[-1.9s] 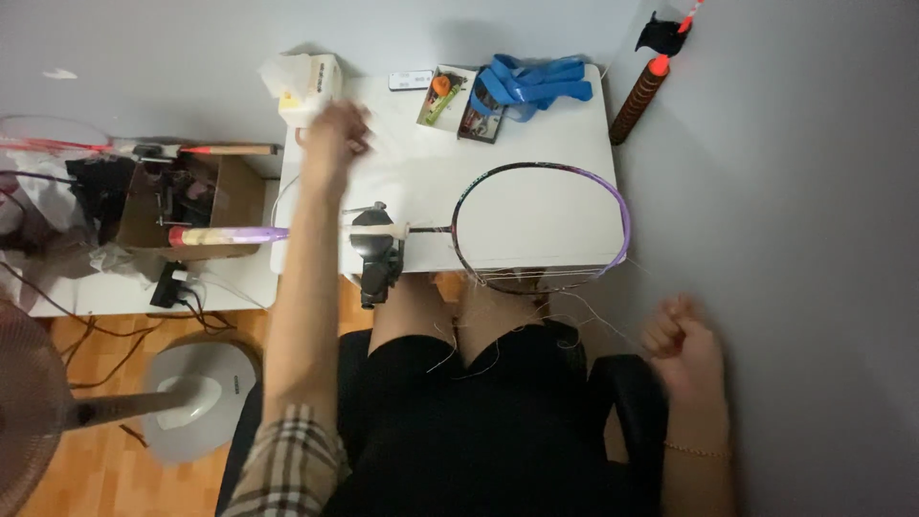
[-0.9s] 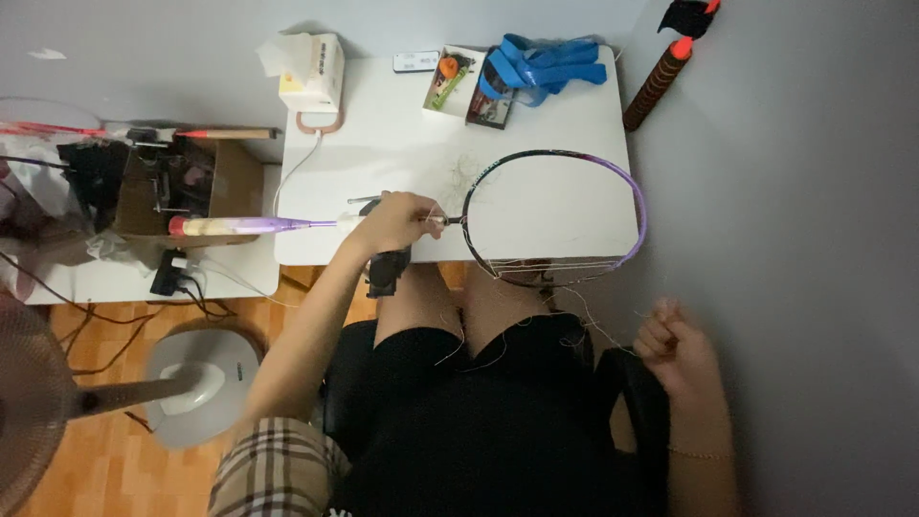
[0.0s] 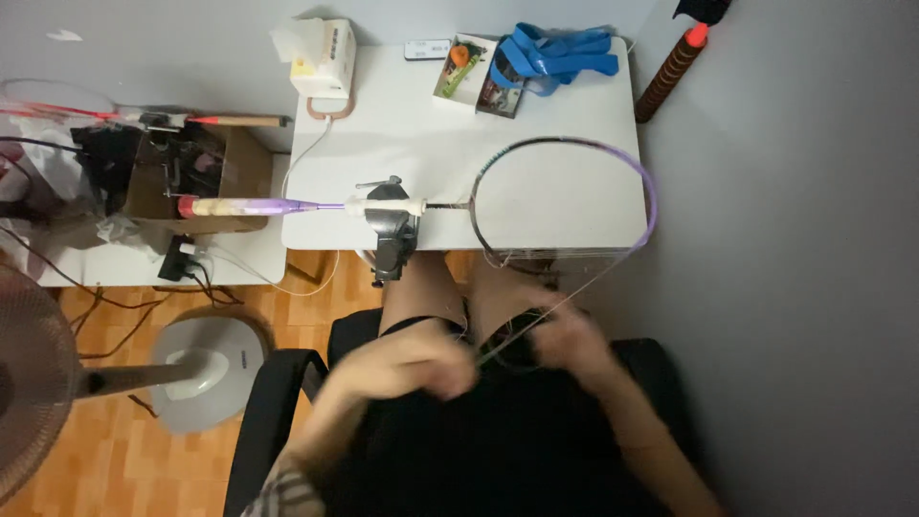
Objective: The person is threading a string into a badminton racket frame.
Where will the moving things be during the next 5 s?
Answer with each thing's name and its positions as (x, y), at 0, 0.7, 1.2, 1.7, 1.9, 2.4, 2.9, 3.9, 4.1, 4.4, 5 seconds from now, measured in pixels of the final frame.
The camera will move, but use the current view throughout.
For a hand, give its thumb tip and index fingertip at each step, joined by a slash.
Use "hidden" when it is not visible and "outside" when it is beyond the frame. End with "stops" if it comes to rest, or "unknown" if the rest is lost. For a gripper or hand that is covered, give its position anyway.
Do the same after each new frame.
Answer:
thin white racket string: (534, 322) (546, 311) (552, 320) (545, 322) (518, 324) (513, 324) (508, 329) (505, 333) (499, 335) (495, 338) (487, 322)
left hand: (451, 384)/(458, 393) (487, 401)/(504, 417) (519, 345)/(510, 324) (512, 359)/(528, 362) (462, 261)/(451, 254) (347, 174)/(366, 174) (420, 153)/(415, 152) (432, 286)/(432, 297) (384, 208)/(396, 229) (352, 109)/(371, 130) (544, 381)/(551, 383)
right hand: (553, 334)/(529, 308) (518, 354)/(495, 331) (492, 405)/(475, 393) (647, 287)/(654, 306) (627, 295)/(628, 318) (599, 298)/(607, 319) (507, 401)/(534, 405) (487, 393)/(512, 407) (482, 398)/(508, 406) (476, 395)/(504, 403) (440, 401)/(418, 385)

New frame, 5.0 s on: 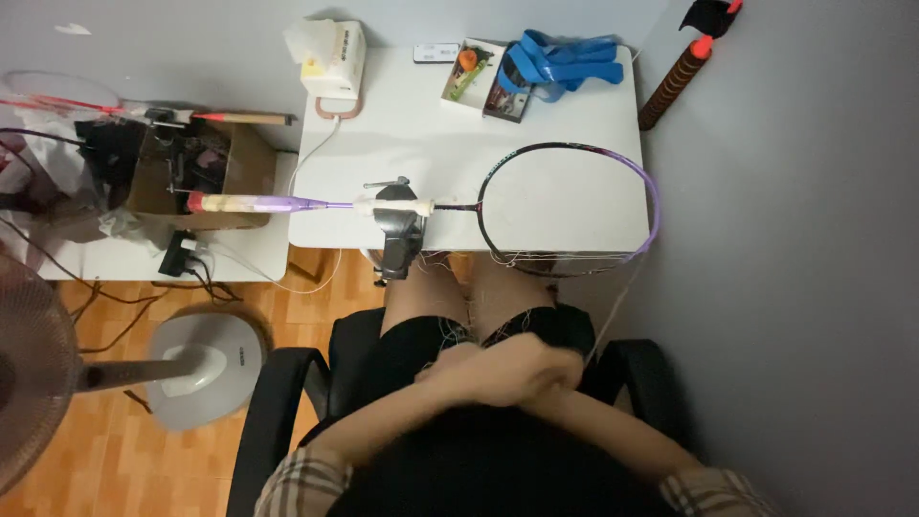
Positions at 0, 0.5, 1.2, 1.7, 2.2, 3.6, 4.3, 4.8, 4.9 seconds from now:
thin white racket string: (495, 319) (500, 332) (508, 328) (506, 319) (498, 293) (497, 313) (506, 287) (510, 328) (512, 333)
left hand: (552, 379)/(557, 381) (462, 321)/(449, 322) (468, 309)/(461, 281) (492, 413)/(511, 430) (539, 315)/(536, 308) (478, 205)/(470, 204) (561, 323)/(578, 329) (563, 294)/(573, 296) (573, 297)/(576, 301)
right hand: (447, 396)/(425, 380) (503, 376)/(504, 385) (518, 376)/(525, 384) (628, 287)/(611, 295) (519, 366)/(521, 374) (451, 377)/(450, 383) (658, 256)/(648, 287) (616, 334)/(618, 354) (543, 367)/(551, 379)

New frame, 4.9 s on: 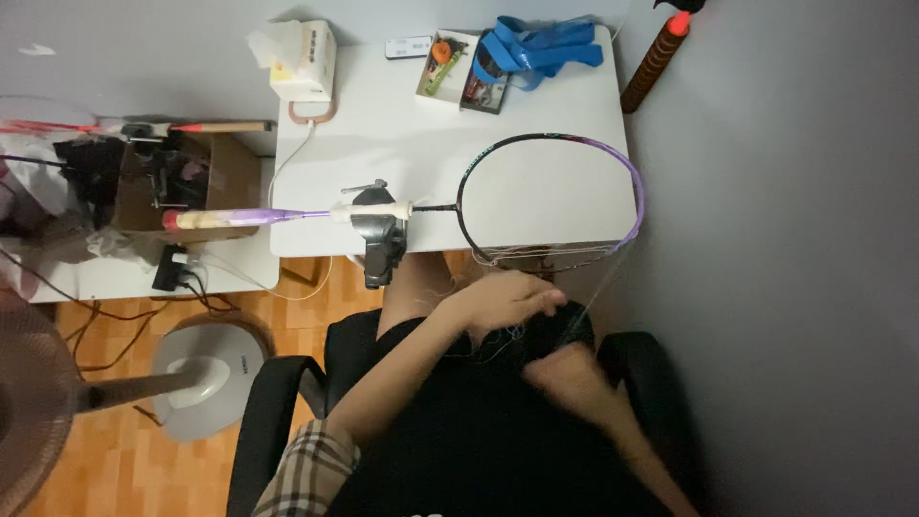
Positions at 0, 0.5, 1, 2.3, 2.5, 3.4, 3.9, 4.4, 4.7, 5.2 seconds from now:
thin white racket string: (500, 337) (496, 325) (474, 303) (473, 304) (485, 295) (456, 306) (473, 305) (468, 299) (473, 294) (471, 289)
left hand: (557, 300)/(561, 303) (435, 380)/(432, 397) (542, 366)/(548, 358) (426, 341)/(435, 321) (479, 348)/(502, 296) (543, 340)/(558, 340) (447, 323)/(456, 331) (599, 294)/(595, 273) (607, 264)/(628, 273) (609, 291)/(624, 295)
right hand: (533, 369)/(542, 380) (609, 280)/(583, 271) (478, 383)/(468, 365) (523, 351)/(522, 357) (461, 405)/(450, 401) (476, 385)/(467, 375) (570, 303)/(583, 317) (564, 310)/(567, 289) (583, 329)/(570, 320) (648, 315)/(635, 306)

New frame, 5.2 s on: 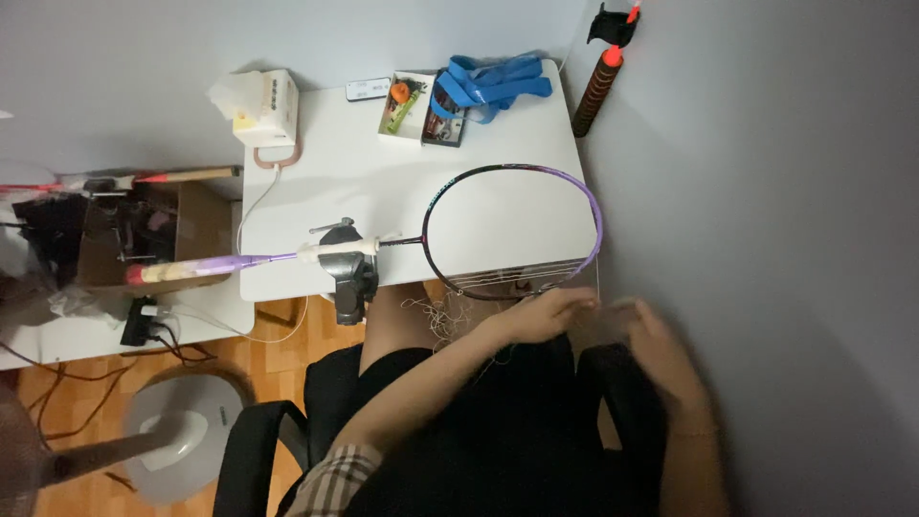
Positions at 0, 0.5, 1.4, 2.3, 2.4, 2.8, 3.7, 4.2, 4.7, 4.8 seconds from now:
thin white racket string: (448, 316) (449, 314) (443, 311) (444, 310) (443, 310) (443, 310) (446, 316) (426, 319) stops
left hand: (579, 309)/(595, 312) (575, 300)/(577, 297) (557, 297)/(567, 290) (559, 301)/(570, 296) (558, 301)/(570, 297) (559, 302)/(567, 296) (540, 336)/(537, 323) (372, 332)/(385, 315) (411, 295)/(407, 274) (411, 294)/(408, 278)
right hand: (621, 329)/(609, 320) (613, 268)/(611, 268) (614, 245)/(616, 249) (609, 254)/(608, 245) (610, 255)/(609, 251) (606, 248)/(605, 248) (593, 242)/(593, 242) (520, 211)/(519, 215) (418, 287)/(411, 280) (421, 282)/(418, 270)

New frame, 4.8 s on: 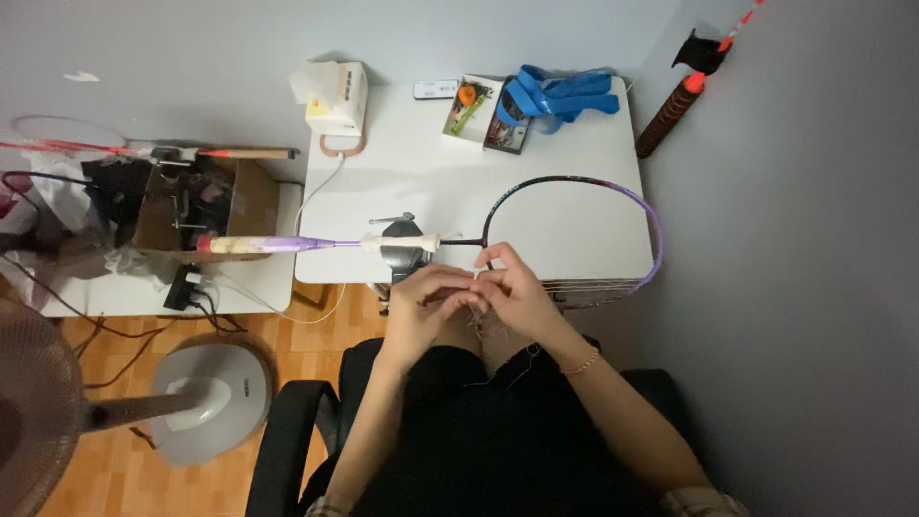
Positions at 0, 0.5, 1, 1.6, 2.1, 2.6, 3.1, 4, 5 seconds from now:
thin white racket string: (477, 322) (479, 324) (483, 327) (490, 325) (489, 328) (478, 310) (462, 321) (461, 355) (385, 354)
left hand: (469, 295)/(468, 279) (474, 288)/(478, 279) (473, 286)/(475, 267) (482, 307)/(489, 274) (485, 289)/(483, 272) (346, 267)/(352, 265) (427, 331)/(439, 328) (450, 332)/(454, 317) (316, 330)/(327, 320)
right hand: (477, 284)/(476, 272) (482, 278)/(483, 273) (499, 267)/(502, 265) (504, 269)/(509, 267) (499, 271)/(499, 271) (476, 277)/(478, 266) (369, 479)/(376, 494) (410, 458)/(402, 470) (420, 357)/(414, 348)

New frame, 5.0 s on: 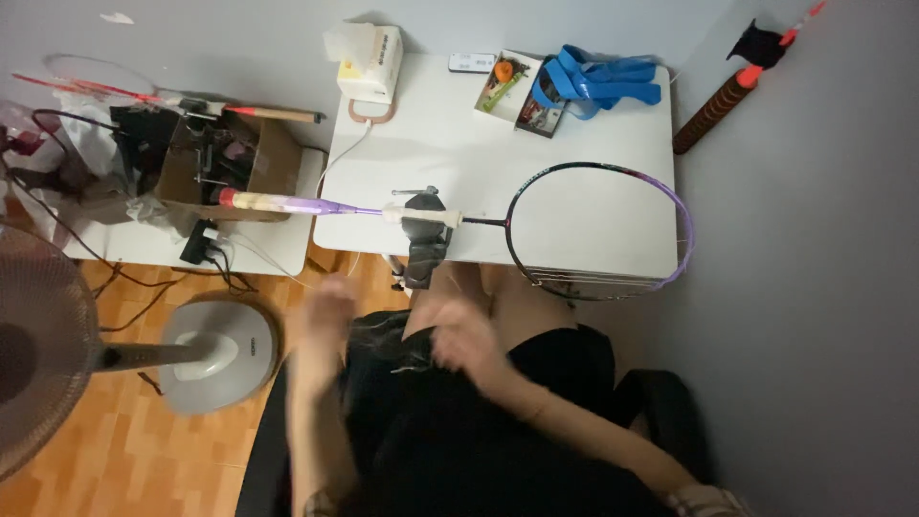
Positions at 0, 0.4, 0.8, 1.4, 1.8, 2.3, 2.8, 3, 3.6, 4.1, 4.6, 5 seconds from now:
thin white racket string: (399, 336) (396, 345) (393, 296) (467, 341) (403, 319) (451, 313) (431, 347) (481, 348) (415, 339) (345, 307) (347, 341) (449, 317)
left hand: (333, 305)/(344, 297) (339, 296)/(363, 305) (279, 314)/(300, 304) (437, 318)/(447, 327) (170, 339)/(209, 340) (381, 324)/(395, 311) (405, 319)/(417, 316) (433, 323)/(444, 327) (364, 334)/(378, 320) (248, 290)/(275, 305) (255, 308)/(273, 322) (385, 299)/(410, 295)
right hand: (435, 343)/(428, 333) (413, 399)/(415, 411) (463, 292)/(444, 290) (398, 419)/(399, 432) (503, 269)/(490, 261) (426, 387)/(415, 396) (408, 434)/(403, 443) (411, 452)/(402, 464) (409, 421)/(410, 431) (457, 282)/(425, 288) (485, 272)/(478, 279) (411, 389)/(400, 391)

